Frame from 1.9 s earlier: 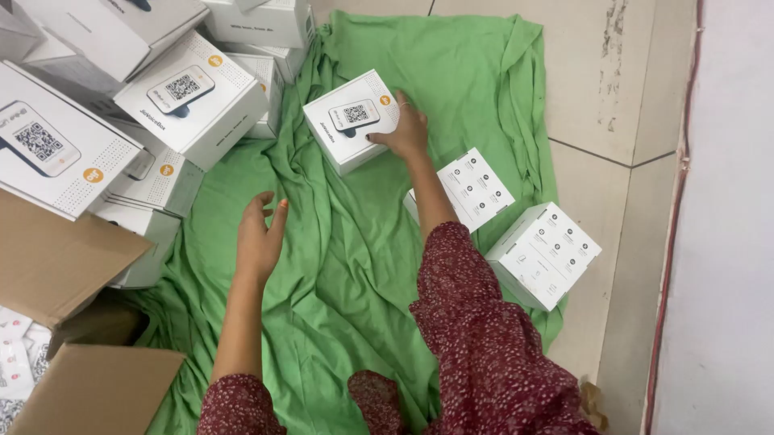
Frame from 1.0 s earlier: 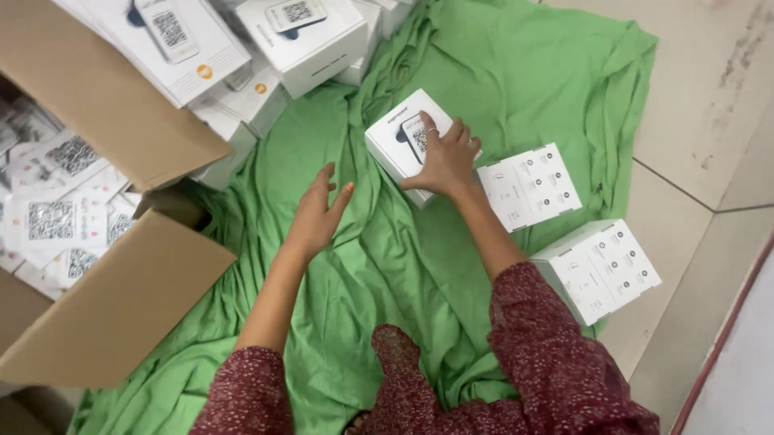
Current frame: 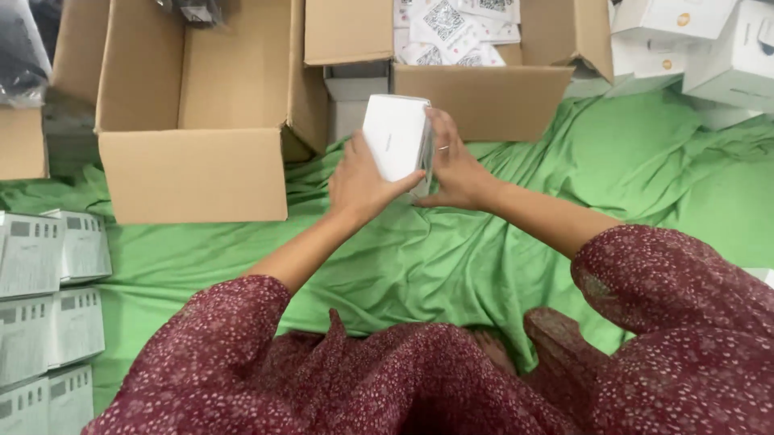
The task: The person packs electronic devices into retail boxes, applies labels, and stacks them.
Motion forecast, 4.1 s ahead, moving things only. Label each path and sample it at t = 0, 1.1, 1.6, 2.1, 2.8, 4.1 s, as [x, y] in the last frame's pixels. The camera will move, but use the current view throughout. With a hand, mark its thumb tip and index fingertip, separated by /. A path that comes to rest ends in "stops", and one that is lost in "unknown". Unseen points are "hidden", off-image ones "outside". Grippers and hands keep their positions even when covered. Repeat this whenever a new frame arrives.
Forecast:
white retail box: [398, 143] [410, 167] [404, 167] [404, 167] [379, 192] [397, 188]
left hand: [414, 173]/[362, 136] [355, 176]/[389, 157] [353, 174]/[400, 165] [363, 188]/[384, 172] [354, 228]/[364, 193] [362, 215]/[339, 199]
right hand: [416, 204]/[433, 112] [394, 178]/[436, 121] [406, 178]/[433, 118] [430, 137]/[440, 137] [473, 122]/[464, 116] [374, 196]/[378, 188]

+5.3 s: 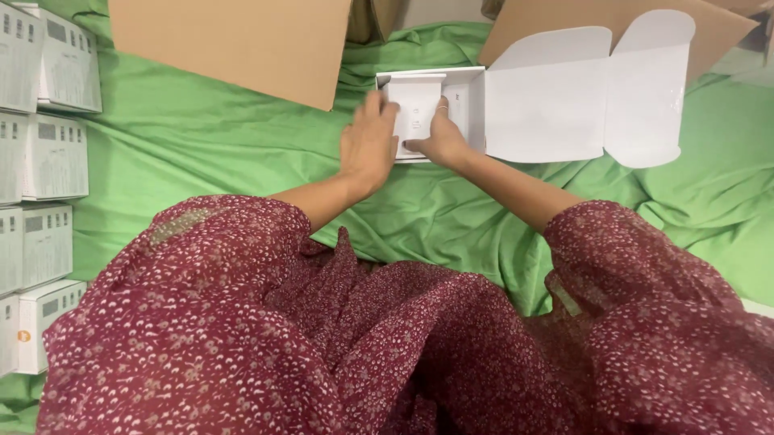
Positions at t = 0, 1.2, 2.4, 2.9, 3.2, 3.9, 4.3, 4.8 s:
left hand: [394, 138]/[397, 121] [371, 116]/[376, 88] outside outside outside outside outside outside/[434, 7]
right hand: [407, 146]/[450, 96] [400, 118]/[431, 87] [341, 53]/[347, 52] [356, 80]/[364, 75] [353, 74]/[364, 74] [349, 61]/[358, 59] [300, 19]/outside [480, 19]/outside

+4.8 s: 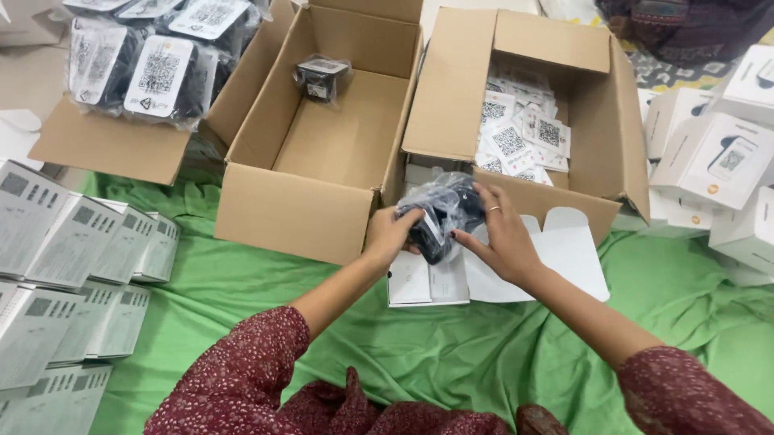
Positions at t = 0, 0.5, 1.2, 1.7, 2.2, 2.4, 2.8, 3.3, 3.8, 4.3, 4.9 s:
plastic-wrapped QR device: [440, 215] [420, 245] [443, 247] [446, 236] [459, 244] [455, 254] [452, 255] [451, 240] [465, 257] [454, 264] [425, 247]
left hand: [421, 211]/[423, 220] [409, 235]/[407, 248] [450, 255]/[446, 240] [442, 213]/[436, 211] [444, 276]/[464, 214] [435, 251]/[450, 223] [435, 251]/[445, 244] [445, 236]/[422, 183] [442, 257]/[422, 222] [457, 241]/[445, 225] [395, 244]/[408, 252]
right hand: [451, 238]/[475, 181] [440, 244]/[443, 233] [460, 221]/[456, 212] [449, 233]/[446, 211] [463, 216]/[450, 221] [455, 228]/[451, 228] [450, 261]/[452, 229] [456, 243]/[466, 220] [480, 222]/[473, 228] [447, 219]/[461, 190] [449, 259]/[464, 237]

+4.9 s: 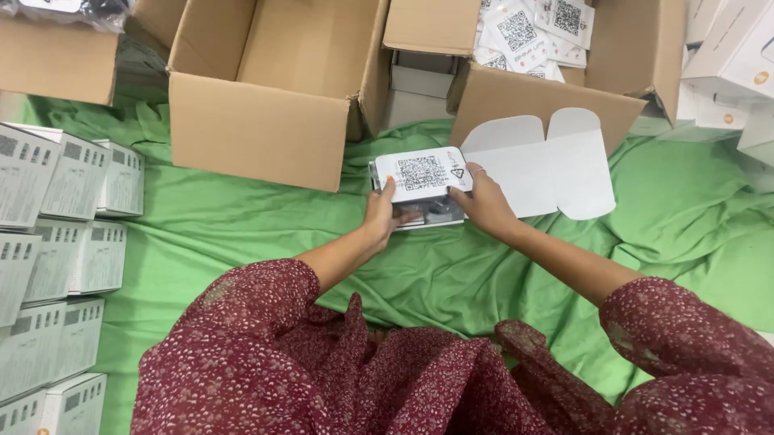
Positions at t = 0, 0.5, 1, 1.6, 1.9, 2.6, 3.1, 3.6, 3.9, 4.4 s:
plastic-wrapped QR device: [422, 179] [418, 188] [416, 193] [420, 198] [420, 194] [418, 160] stops
left hand: [391, 177]/[405, 185] [396, 207]/[381, 196] [405, 236]/[393, 181] [401, 245]/[407, 184] [393, 238]/[406, 178] [531, 61]/[540, 32] [483, 83]/[474, 72] [486, 83]/[467, 78] [490, 104]/[482, 82] [510, 97]/[507, 93]
right hand: [450, 192]/[467, 166] [447, 225]/[464, 181] [429, 239]/[458, 186] [414, 242]/[452, 183] [411, 236]/[450, 180] [553, 61]/[594, 31] [536, 67]/[561, 56] [516, 113]/[537, 118] [507, 120]/[523, 93] [511, 124]/[514, 82]

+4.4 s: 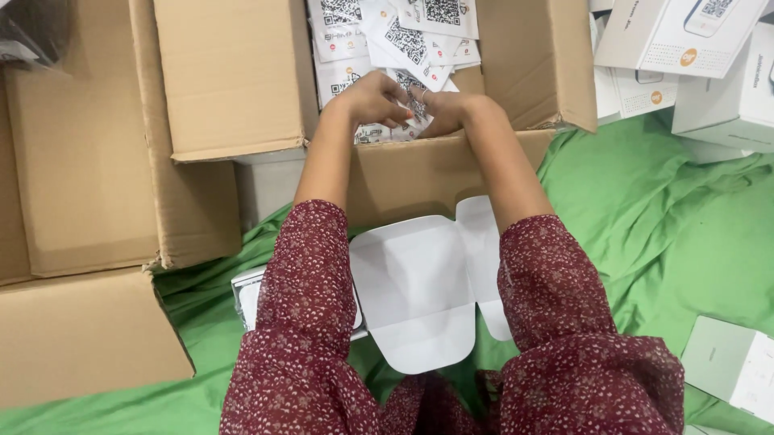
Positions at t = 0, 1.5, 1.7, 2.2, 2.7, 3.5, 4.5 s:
white retail box: [256, 302] [256, 302] [256, 302] [256, 302] [256, 302] [362, 279] [306, 331]
QR code card: [411, 106] [334, 285] [334, 275] [322, 283] [324, 280] [297, 279] hidden
left hand: [408, 115]/[406, 107] [268, 272]/[272, 260] [297, 289]/[287, 254] [309, 320]/[285, 259] [303, 318]/[286, 258] [434, 235]/[414, 188] [272, 255]/[289, 222]
right hand: [419, 146]/[411, 87] [380, 242]/[375, 228] [372, 240]/[368, 227] [365, 267]/[354, 241] [363, 294]/[350, 251] [532, 195]/[572, 162] [385, 356]/[358, 260]

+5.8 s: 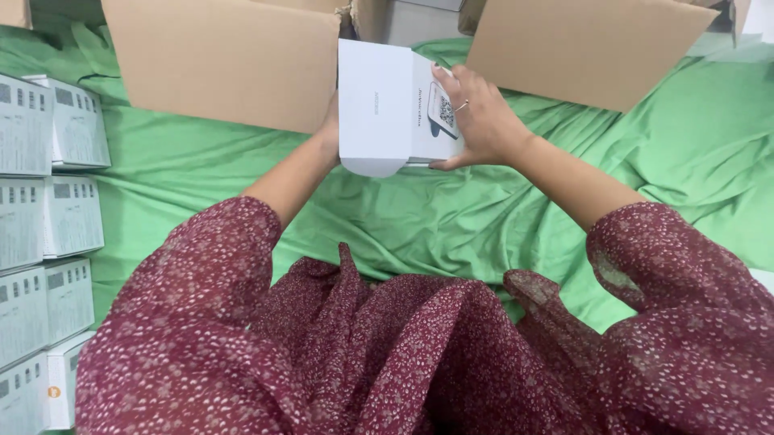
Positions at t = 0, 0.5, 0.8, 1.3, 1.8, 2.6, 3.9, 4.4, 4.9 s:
white retail box: [397, 109] [432, 100] [440, 100] [428, 106] [430, 99] [455, 95] [461, 127] [465, 127] [465, 118]
left hand: [374, 81]/[396, 78] [347, 67]/[401, 97] [411, 94]/[380, 99] [418, 115]/[370, 97] [412, 107]/[365, 79] [432, 119]/[381, 50] [424, 164]/[415, 97] [424, 153]/[413, 93] [420, 102]/[411, 70]
right hand: [435, 167]/[440, 66] [447, 174]/[495, 77] [437, 164]/[513, 79] [432, 155]/[487, 50] [436, 146]/[489, 45] [453, 96]/[482, 54] [476, 174]/[498, 102] [478, 170]/[499, 104] [503, 107]/[517, 65]

